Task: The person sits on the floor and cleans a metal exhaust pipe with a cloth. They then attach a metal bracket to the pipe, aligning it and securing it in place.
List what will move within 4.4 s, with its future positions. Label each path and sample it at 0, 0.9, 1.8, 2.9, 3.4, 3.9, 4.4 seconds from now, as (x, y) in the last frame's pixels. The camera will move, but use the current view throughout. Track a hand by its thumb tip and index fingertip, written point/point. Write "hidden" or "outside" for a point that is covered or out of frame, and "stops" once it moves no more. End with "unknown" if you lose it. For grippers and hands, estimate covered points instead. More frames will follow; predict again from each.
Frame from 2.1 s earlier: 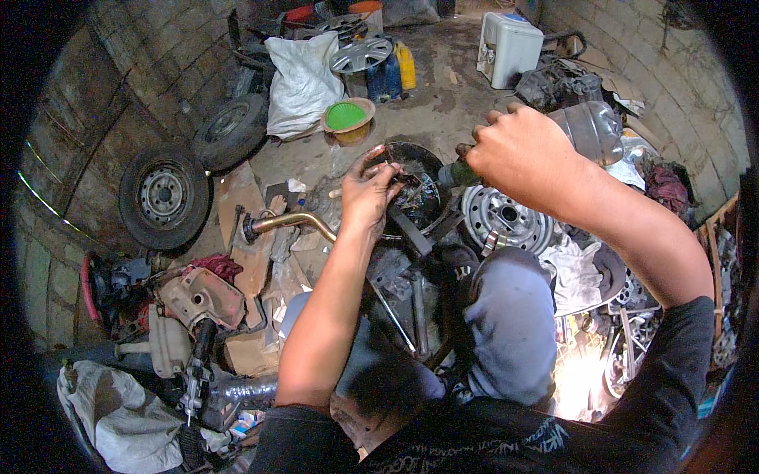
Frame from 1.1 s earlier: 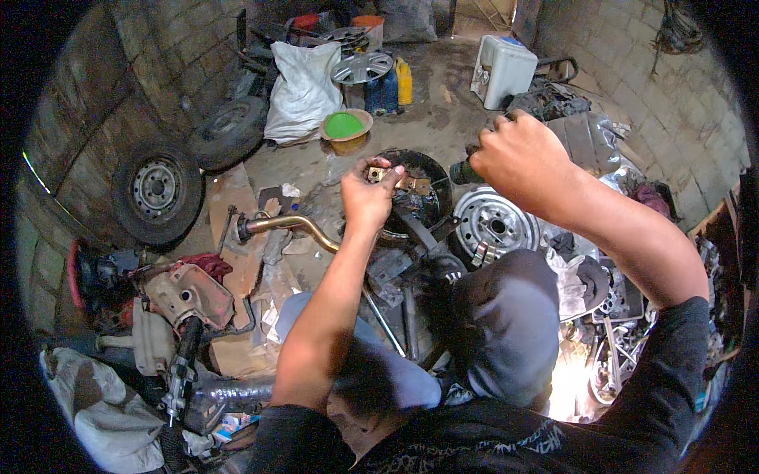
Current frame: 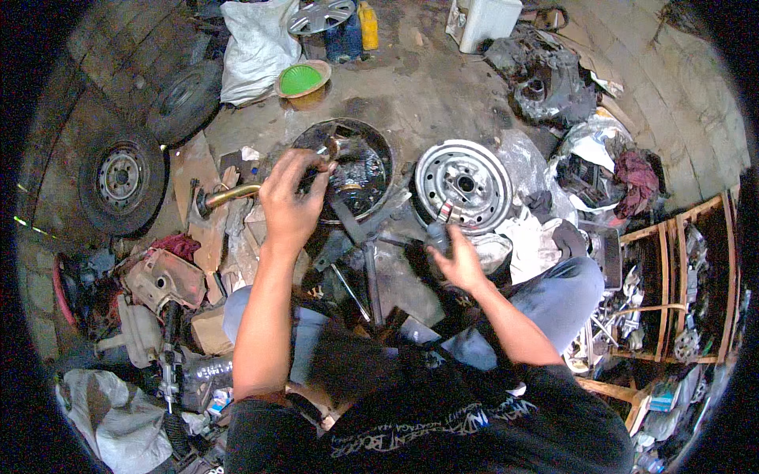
clear plastic bottle: (440, 241) (396, 269) hidden hidden hidden (391, 263) (391, 263)
small curved metal bracket: (325, 154) (338, 180) (407, 198) (406, 172) (509, 152) (573, 191) (548, 193)
stained white cloth: (490, 252) (490, 252) (490, 252) (490, 252) (490, 252) (485, 253) (470, 261)
left hand: (326, 168)/(319, 164) (317, 185)/(305, 193) (387, 197)/(382, 192) (332, 179)/(340, 182) (409, 196)/(409, 179) (488, 268)/(487, 243) (464, 273)/(460, 265)
right hand: (431, 251)/(447, 225) (420, 281)/(411, 262) (430, 189)/(417, 187) (429, 192)/(432, 165) (515, 159)/(516, 148) (575, 183)/(575, 182) (549, 194)/(553, 195)

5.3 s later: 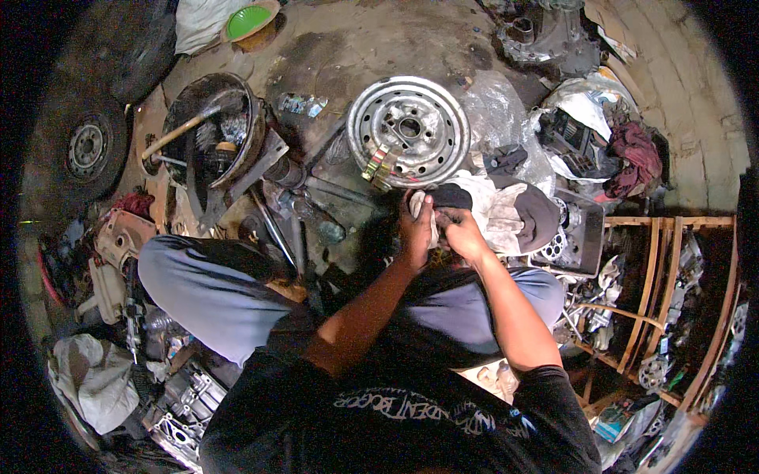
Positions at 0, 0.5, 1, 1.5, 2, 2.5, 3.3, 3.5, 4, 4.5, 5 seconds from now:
small curved metal bracket: (440, 222) (455, 253) (448, 235) (389, 160) (415, 124) (415, 184) (447, 176) (429, 196) (406, 213) (376, 204) (386, 201)
stained white cloth: (425, 216) (426, 233) (417, 233) (381, 219) (385, 214) (400, 220) (409, 225) (399, 222) (404, 218) (395, 229) (424, 202)
left hand: (427, 198)/(415, 189) (419, 194)/(425, 202) (408, 196)/(413, 204) (375, 180)/(377, 172) (354, 191)/(356, 190) (374, 186)/(393, 193) (407, 215)/(409, 226) (391, 208)/(395, 213) (420, 226)/(410, 208) (379, 214)/(377, 206) (386, 205)/(392, 204)
right hand: (437, 214)/(431, 220) (454, 222)/(447, 233) (444, 209)/(441, 225) (390, 152)/(395, 170) (436, 123)/(433, 139) (431, 168)/(428, 180) (455, 167)/(454, 177) (436, 179)/(438, 193) (410, 198)/(413, 208) (403, 218)/(410, 217) (452, 176)/(458, 174)

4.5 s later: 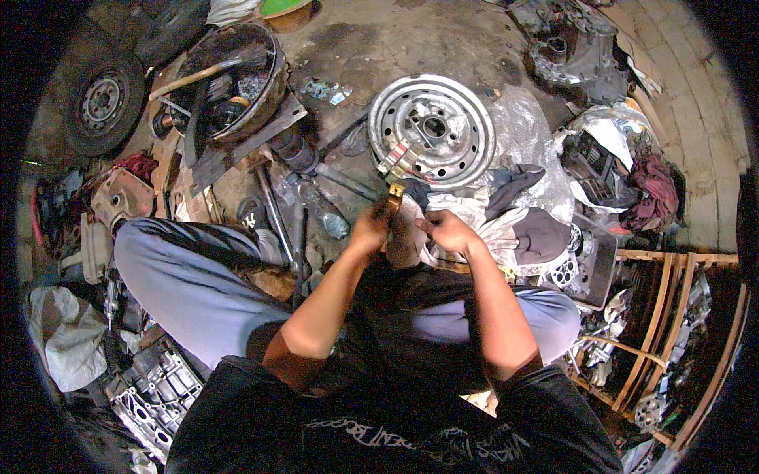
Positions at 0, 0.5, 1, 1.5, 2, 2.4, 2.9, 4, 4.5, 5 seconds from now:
small curved metal bracket: (393, 201) (405, 197) (414, 215) (438, 216) (415, 218) (434, 193) (416, 188) hidden (483, 180) hidden
stained white cloth: (409, 230) (447, 205) (423, 200) (457, 212) (421, 194) (457, 206) (430, 197) (421, 217) (442, 210) (439, 200)
left hand: (395, 212)/(393, 203) (404, 201)/(410, 202) (419, 217)/(424, 215) (432, 217)/(439, 216) (423, 226)/(421, 221) (428, 206)/(435, 203) (415, 203)/(418, 192) (392, 196)/(405, 200) (402, 194)/(402, 200) (452, 227)/(450, 208)
right hand: (419, 220)/(426, 222) (480, 182)/(486, 182) (425, 203)/(436, 189) (483, 184)/(465, 192) (431, 196)/(433, 200) (498, 182)/(477, 196) (449, 195)/(442, 203) (440, 184)/(426, 185) (488, 166)/(474, 180) (464, 193)/(446, 190)

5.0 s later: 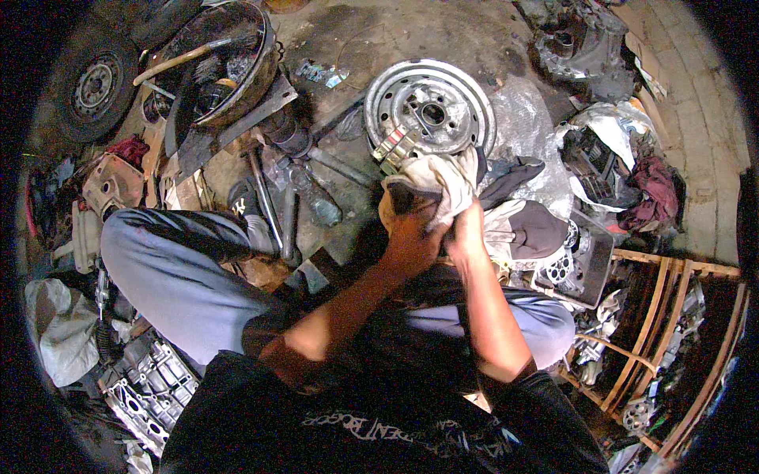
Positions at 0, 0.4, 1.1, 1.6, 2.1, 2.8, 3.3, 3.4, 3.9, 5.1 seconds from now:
small curved metal bracket: hidden hidden (477, 174) (466, 178) (447, 170) (426, 196) (443, 179) (457, 179) (428, 193) (455, 190)
stained white cloth: (434, 190) (428, 184) (427, 204) (407, 205) (406, 190) (402, 194) (411, 209) (419, 212) (405, 210) (408, 205)
left hand: (448, 219)/(445, 199) (440, 211)/(436, 201) (404, 201)/(391, 183) (351, 161)/(366, 172) (414, 184)/(407, 190) (413, 183)/(407, 184) (401, 179)/(416, 185) (413, 187)/(417, 193) (396, 171)/(405, 189) (427, 197)/(420, 197)
right hand: (461, 183)/(441, 180) (458, 182)/(446, 184) (485, 163)/(474, 164) (469, 171)/(459, 171) (444, 180)/(451, 155) (414, 204)/(417, 160) (429, 182)/(437, 171) (444, 175)/(448, 170) (420, 195)/(425, 189) (448, 193)/(451, 187)

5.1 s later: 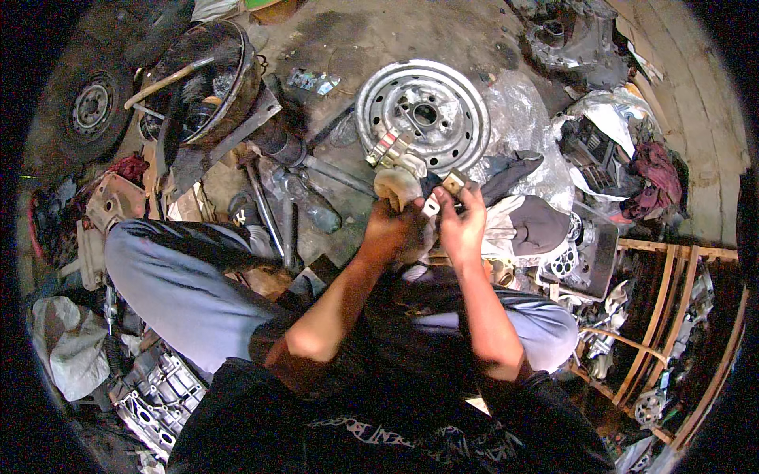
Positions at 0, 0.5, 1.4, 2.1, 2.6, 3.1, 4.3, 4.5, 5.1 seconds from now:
small curved metal bracket: (448, 190) (473, 178) (446, 160) (301, 204) (247, 172) (269, 170) (263, 226) (262, 237) (255, 256)
stained white cloth: (406, 207) (405, 193) (387, 223) stops
bent metal pipe with flange: hidden hidden (159, 120) (159, 120) (159, 120) (176, 109) (81, 159) (53, 177) hidden
left hand: (420, 199)/(413, 200) (411, 214)/(394, 198) (394, 186)/(397, 164) (107, 138)/(114, 136) (164, 127)/(167, 135) (184, 95)/(188, 101) (93, 151)/(103, 138) (81, 153)/(89, 137) (36, 234)/(38, 195)
right hand: (441, 193)/(444, 187) (470, 173)/(468, 174) (467, 137)/(448, 143) (290, 211)/(300, 209) (241, 186)/(248, 180) (259, 174)/(265, 168) (263, 237)/(258, 233) (257, 245)/(257, 237) (248, 272)/(250, 259)

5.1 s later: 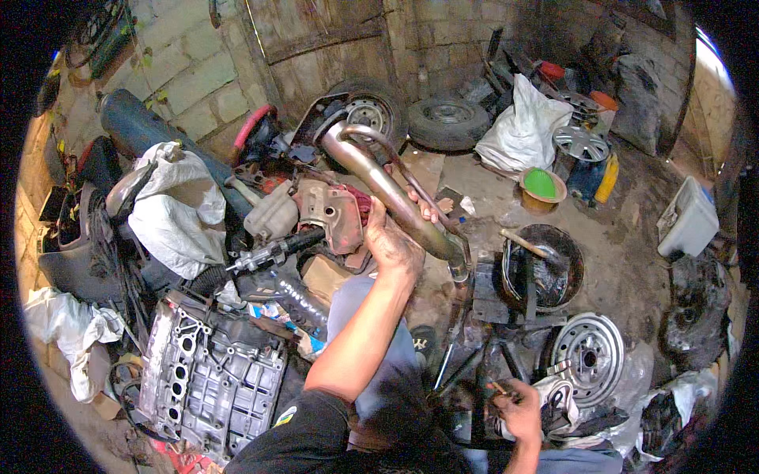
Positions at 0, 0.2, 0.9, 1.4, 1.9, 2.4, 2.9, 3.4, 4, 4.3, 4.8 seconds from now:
small curved metal bracket: (503, 390) (550, 383) (616, 361) (617, 379) (634, 382) (625, 398) (625, 409) (624, 411) (614, 405) (612, 400) (601, 404)
bent metal pipe with flange: (397, 204) (391, 241) outside (689, 400) (634, 370) (627, 366) (628, 367) (623, 363) stops
left hand: (371, 195)/(390, 172) (349, 218)/(375, 189) (340, 319)/(378, 267) (496, 352)/(526, 327) (594, 353)/(598, 369) (603, 353)/(602, 370) (601, 352)/(600, 368) (602, 359)/(604, 354) (596, 365)/(599, 353) (604, 383)/(612, 361) (601, 416)/(619, 377)
right hand: (493, 395)/(492, 388) (543, 392)/(546, 379) (636, 362)/(612, 354) (629, 393)/(622, 366) (641, 409)/(655, 364) (635, 390)/(638, 371) (642, 392)/(635, 375) (640, 390)/(628, 387) (631, 386)/(613, 382) (619, 394)/(611, 387) (607, 393)/(597, 389)

